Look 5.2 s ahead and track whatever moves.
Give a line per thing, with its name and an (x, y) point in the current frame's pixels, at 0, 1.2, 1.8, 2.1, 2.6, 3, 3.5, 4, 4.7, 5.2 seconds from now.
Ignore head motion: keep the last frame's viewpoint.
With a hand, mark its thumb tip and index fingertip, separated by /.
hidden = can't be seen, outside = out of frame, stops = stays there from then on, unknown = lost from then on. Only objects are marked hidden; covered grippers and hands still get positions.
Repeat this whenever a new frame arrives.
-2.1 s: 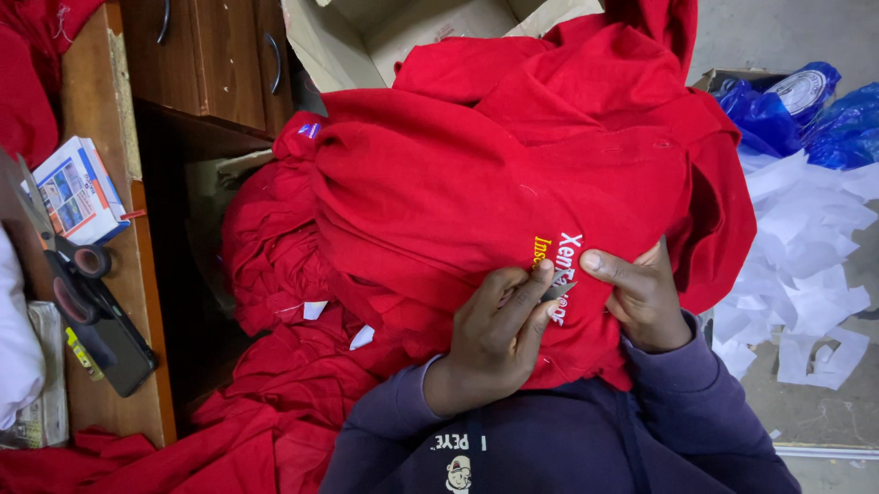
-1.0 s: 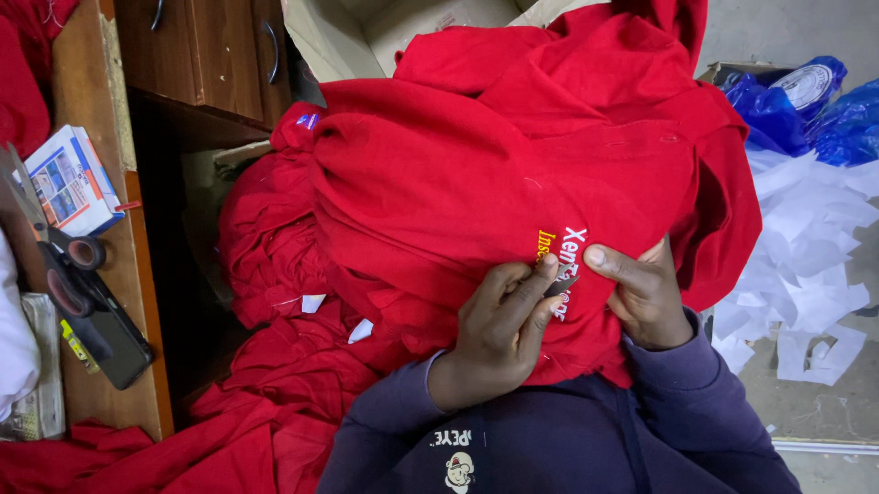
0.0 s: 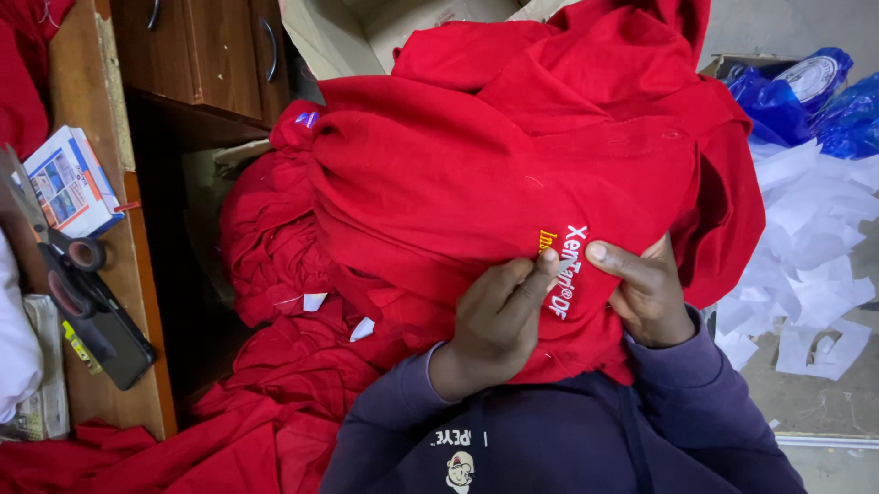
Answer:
small metal thread snips: (548, 272) (547, 271) (550, 271) (552, 269) (550, 283) (549, 297) (549, 294) (543, 294) (536, 282) (571, 327)
left hand: (548, 281)/(558, 257) (537, 275)/(557, 264) (544, 279)/(558, 262) (544, 278)/(563, 259) (549, 293)/(558, 263) (545, 310)/(551, 280) (550, 305)/(549, 277) (539, 305)/(543, 286) (537, 292)/(528, 263) (566, 330)/(575, 310)
right hand: (589, 241)/(605, 187) (591, 236)/(602, 185) (590, 239)/(601, 188) (590, 237)/(604, 184) (601, 229)/(604, 189) (616, 218)/(608, 199) (614, 214)/(597, 212) (616, 216)/(602, 213) (570, 297)/(572, 230) (597, 228)/(600, 194)

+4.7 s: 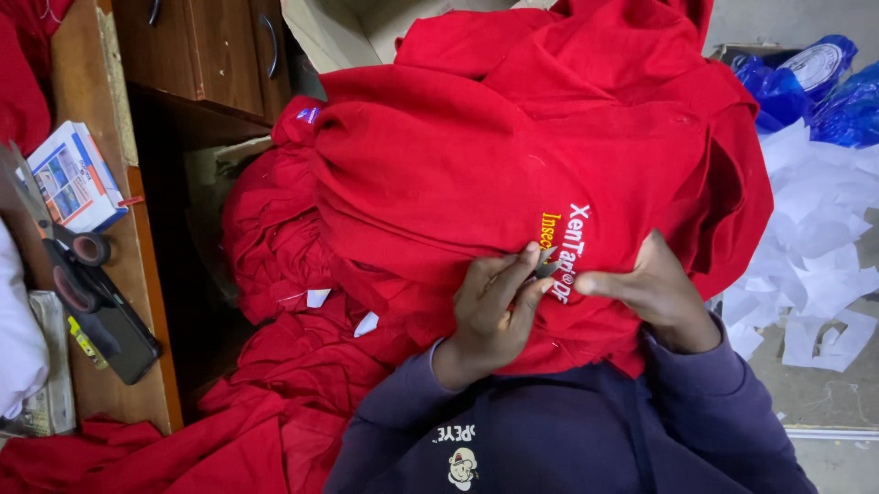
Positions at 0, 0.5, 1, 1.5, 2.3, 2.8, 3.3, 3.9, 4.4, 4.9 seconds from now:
small metal thread snips: (541, 268) (577, 311) (560, 275) (555, 274) (561, 271) (559, 273) (539, 267) (528, 274) stops
left hand: (542, 278)/(533, 248) (572, 314)/(582, 294) (545, 281)/(559, 263) (544, 277)/(554, 262) (538, 276)/(556, 264) (549, 281)/(560, 265) (540, 279)/(542, 252) (521, 283)/(531, 264) (525, 283)/(532, 257) (529, 282)/(532, 255)
right hand: (575, 283)/(577, 216) (602, 212)/(605, 178) (603, 216)/(610, 182) (600, 222)/(604, 187) (595, 225)/(602, 188) (579, 256)/(591, 192) (591, 238)/(587, 201) (616, 238)/(600, 215) stops

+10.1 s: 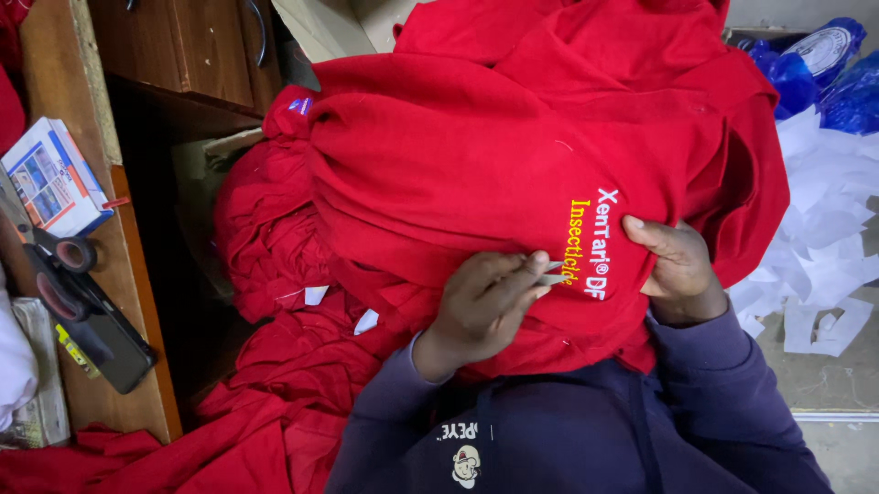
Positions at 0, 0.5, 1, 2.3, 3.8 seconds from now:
left hand: (537, 283)/(546, 263) (537, 294)/(544, 269) (542, 293)/(546, 266) (541, 291)/(540, 269) (546, 278)/(557, 245)
right hand: (630, 226)/(606, 207) (633, 220)/(609, 198) (631, 223)/(605, 206) (626, 226)/(600, 196) (629, 245)/(610, 196)

